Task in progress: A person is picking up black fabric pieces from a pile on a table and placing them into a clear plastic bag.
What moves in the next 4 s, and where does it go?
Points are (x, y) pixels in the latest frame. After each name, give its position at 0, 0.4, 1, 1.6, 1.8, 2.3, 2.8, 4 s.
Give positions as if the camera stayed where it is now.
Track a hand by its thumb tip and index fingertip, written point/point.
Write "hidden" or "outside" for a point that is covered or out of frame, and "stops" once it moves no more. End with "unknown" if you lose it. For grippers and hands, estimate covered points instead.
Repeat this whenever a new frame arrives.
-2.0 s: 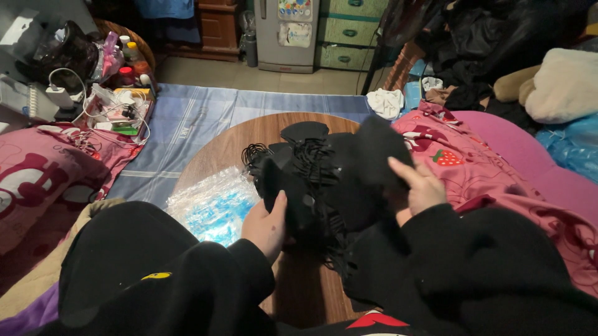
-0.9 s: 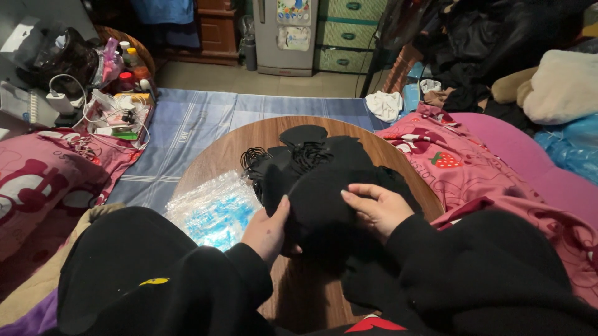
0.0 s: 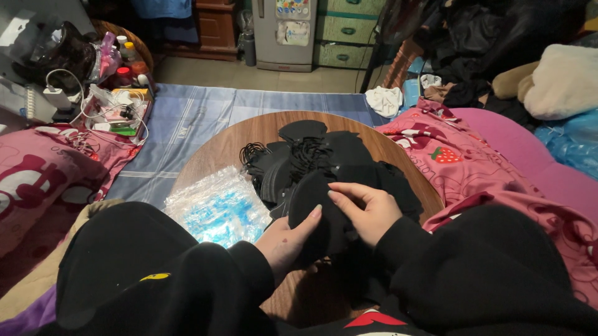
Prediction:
stack of black face masks: (308, 215) (312, 217) (316, 224) (285, 195) (285, 197) (288, 199) (286, 198) (292, 197)
black face mask: hidden hidden hidden hidden (352, 195) (345, 189) (371, 166) (337, 215)
left hand: (315, 207)/(326, 228) (316, 213)/(324, 233) (320, 233)/(316, 248) (276, 182)/(286, 206) (274, 184)/(282, 205) (282, 181)/(284, 202) (284, 180)/(287, 201) (304, 195)/(302, 214)
right hand: (336, 200)/(332, 189) (336, 201)/(329, 193) (321, 219)/(309, 192) (336, 204)/(338, 187) (344, 194)/(355, 176) (351, 206)/(367, 194) (381, 158)/(392, 162) (342, 190)/(347, 188)

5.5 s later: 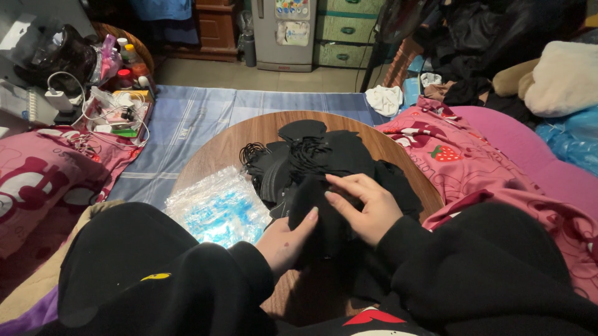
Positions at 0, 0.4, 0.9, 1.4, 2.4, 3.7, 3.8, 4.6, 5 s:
stack of black face masks: (312, 217) (314, 216) (317, 222) (282, 191) (281, 194) (293, 198) stops
black face mask: hidden hidden hidden hidden (347, 185) (339, 211) (339, 210) (339, 229) (346, 247)
left hand: (325, 212)/(324, 235) (318, 227)/(321, 242) (319, 229)/(317, 249) (272, 180)/(278, 204) (275, 182)/(276, 202) (309, 186)/(308, 211) (309, 185)/(308, 207) (310, 199)/(305, 219) (305, 195)/(302, 215)
right hand: (332, 200)/(327, 181) (325, 219)/(321, 180) (324, 223)/(315, 187) (338, 207)/(336, 191) (358, 180)/(373, 169) (363, 166)/(368, 175) (362, 168)/(368, 175) (348, 182)/(357, 170) (342, 200)/(349, 190)

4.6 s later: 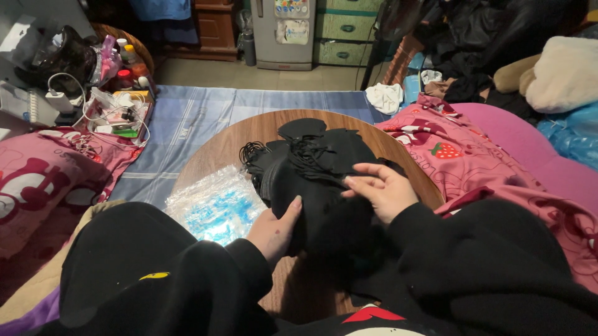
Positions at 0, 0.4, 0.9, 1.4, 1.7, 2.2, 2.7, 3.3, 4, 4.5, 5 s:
stack of black face masks: (294, 200) (295, 200) (284, 198) (285, 196) (295, 201) (310, 215) (318, 218) (321, 208) (320, 211) (300, 201) (301, 200)
black face mask: (338, 229) (346, 247) (344, 251) (359, 206) (335, 209) (324, 213) (324, 218) hidden hidden hidden hidden
left hand: (309, 199)/(305, 218) (304, 195)/(302, 215) (286, 186)/(284, 205) (283, 183)/(282, 203) (304, 191)/(315, 214) (332, 215)/(329, 232) (321, 222)/(323, 238) (310, 235)/(314, 205) (318, 232)/(319, 218) (304, 196)/(306, 211) (302, 193)/(301, 207)
right hand: (348, 182)/(357, 170) (342, 199)/(348, 190) (347, 245)/(351, 226) (362, 169)/(367, 165) (341, 187)/(348, 175) (332, 195)/(335, 183) (331, 200)/(330, 190) (319, 203)/(320, 182) (319, 211)/(314, 186) (370, 172)/(382, 171) (381, 170)/(393, 163)

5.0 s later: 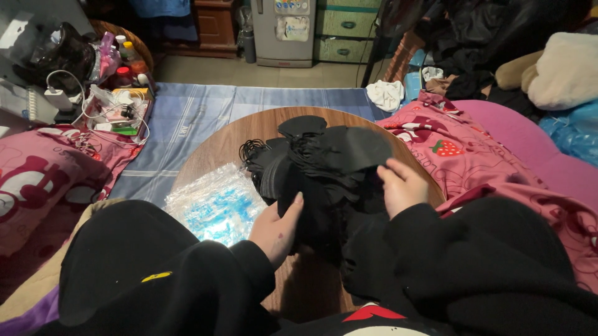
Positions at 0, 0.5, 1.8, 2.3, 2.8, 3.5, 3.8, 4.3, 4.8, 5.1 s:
stack of black face masks: (299, 198) (290, 198) (293, 202) (308, 211) (313, 212) (313, 212) (285, 192) (283, 190) (288, 193) (288, 193)
black face mask: (359, 152) (372, 169) (328, 206) (317, 211) (319, 212) hidden hidden hidden hidden hidden
left hand: (300, 191)/(299, 205) (293, 182)/(292, 200) (320, 188)/(316, 209) (314, 207)/(325, 222) (316, 210)/(323, 228) (315, 206)/(314, 232) (290, 175)/(289, 202) (280, 179)/(280, 197) (289, 183)/(290, 202) (287, 182)/(289, 200)
right hand: (379, 167)/(390, 161) (415, 139)/(412, 139) (334, 190)/(342, 170) (331, 196)/(325, 187) (330, 194)/(326, 183) (322, 211)/(323, 173) (335, 210)/(337, 195) (371, 232)/(397, 217) (365, 237)/(394, 218) (364, 237)/(396, 214)

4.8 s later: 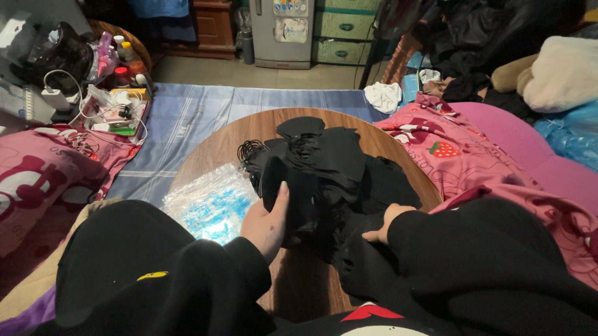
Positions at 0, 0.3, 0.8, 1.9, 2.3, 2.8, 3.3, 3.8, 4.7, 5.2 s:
stack of black face masks: (288, 192) (288, 192) (289, 195) (290, 197) (288, 197) (288, 196) (277, 187) (269, 183) (279, 190) (279, 191)
small bunch of black face masks: (366, 247) (366, 247) (366, 247) (365, 249) (360, 251) (371, 210) (377, 185) (364, 189) (360, 198) (360, 199)
left hand: (289, 182)/(290, 201) (288, 181)/(289, 199) (289, 184)/(290, 203) (291, 185)/(291, 203) (291, 186)/(291, 204) (292, 185)/(291, 204) (273, 175)/(276, 194) (266, 171)/(269, 191) (277, 178)/(277, 193) (277, 177)/(277, 194)
right hand: (365, 237)/(394, 218) (364, 236)/(396, 214) (366, 234)/(390, 209) (365, 240)/(388, 216) (358, 236)/(375, 225) (373, 169)/(388, 162) (397, 162)/(413, 159) (379, 186)/(408, 168) (358, 224)/(344, 212) (345, 234)/(338, 196)

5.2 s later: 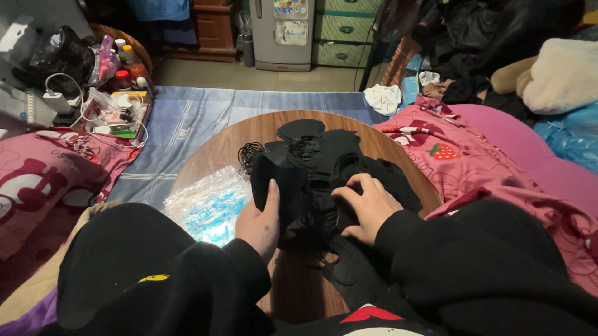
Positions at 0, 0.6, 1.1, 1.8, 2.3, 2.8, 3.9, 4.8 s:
stack of black face masks: (278, 191) (281, 191) (281, 192) (281, 192) (281, 191) (293, 197) (307, 210) (321, 211)
small bunch of black face masks: (360, 200) (364, 200) (366, 204) (357, 212) (357, 212) hidden hidden hidden
black face mask: hidden hidden hidden (363, 184) (365, 166) (351, 207) (317, 208) hidden
left hand: (277, 177)/(277, 194) (277, 177)/(277, 194) (278, 178)/(279, 195) (280, 177)/(281, 196) (281, 179)/(280, 194) (308, 186)/(306, 210) (335, 199)/(322, 215) (309, 238)/(312, 215)
right hand: (345, 234)/(338, 196) (346, 224)/(345, 202) (361, 192)/(363, 187) (362, 202)/(349, 178) (380, 161)/(384, 149) (357, 166)/(364, 168) (330, 197)/(330, 184) (311, 209)/(317, 184)

